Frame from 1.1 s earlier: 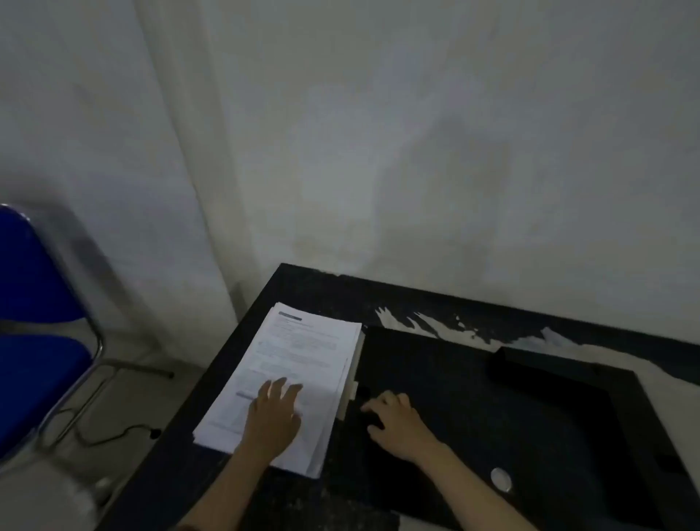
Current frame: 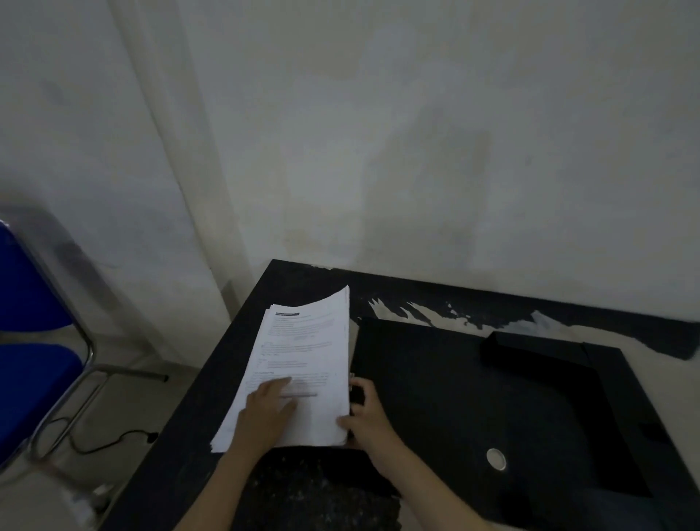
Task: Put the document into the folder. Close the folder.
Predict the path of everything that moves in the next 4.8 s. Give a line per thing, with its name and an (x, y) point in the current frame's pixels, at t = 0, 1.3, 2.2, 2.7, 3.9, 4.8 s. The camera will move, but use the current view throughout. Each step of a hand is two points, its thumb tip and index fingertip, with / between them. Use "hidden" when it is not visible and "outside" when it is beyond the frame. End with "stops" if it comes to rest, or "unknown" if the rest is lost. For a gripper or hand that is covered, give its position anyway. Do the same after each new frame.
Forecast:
stack of white printed papers: (293, 372) (459, 417) (503, 429) (569, 437) (575, 429) (575, 429)
black box folder: (514, 418) (514, 418) (514, 418) (514, 418) (514, 418) (528, 426)
left hand: (294, 398)/(287, 374) (406, 441)/(414, 398) (450, 450)/(466, 403) (517, 471)/(525, 417) (427, 448)/(445, 425) (379, 385)/(376, 357)
right hand: (344, 426)/(346, 386) (550, 493)/(552, 482) (555, 492)/(561, 474) (555, 492)/(559, 475) (507, 502)/(496, 457) (446, 494)/(454, 435)

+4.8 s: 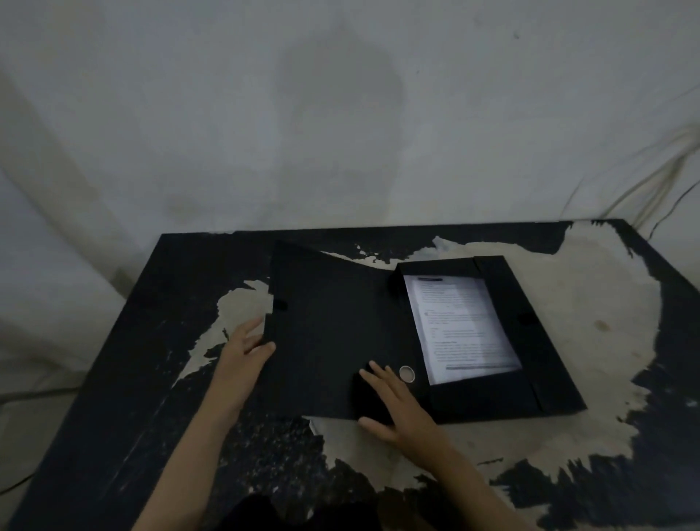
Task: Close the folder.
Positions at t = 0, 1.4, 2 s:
black box folder: (410, 339) (481, 332) (477, 335)
left hand: (277, 338)/(273, 311) (438, 400)/(445, 360) (438, 399)/(445, 360)
right hand: (353, 418)/(358, 365) (527, 396)/(564, 378) (499, 353)/(530, 331)

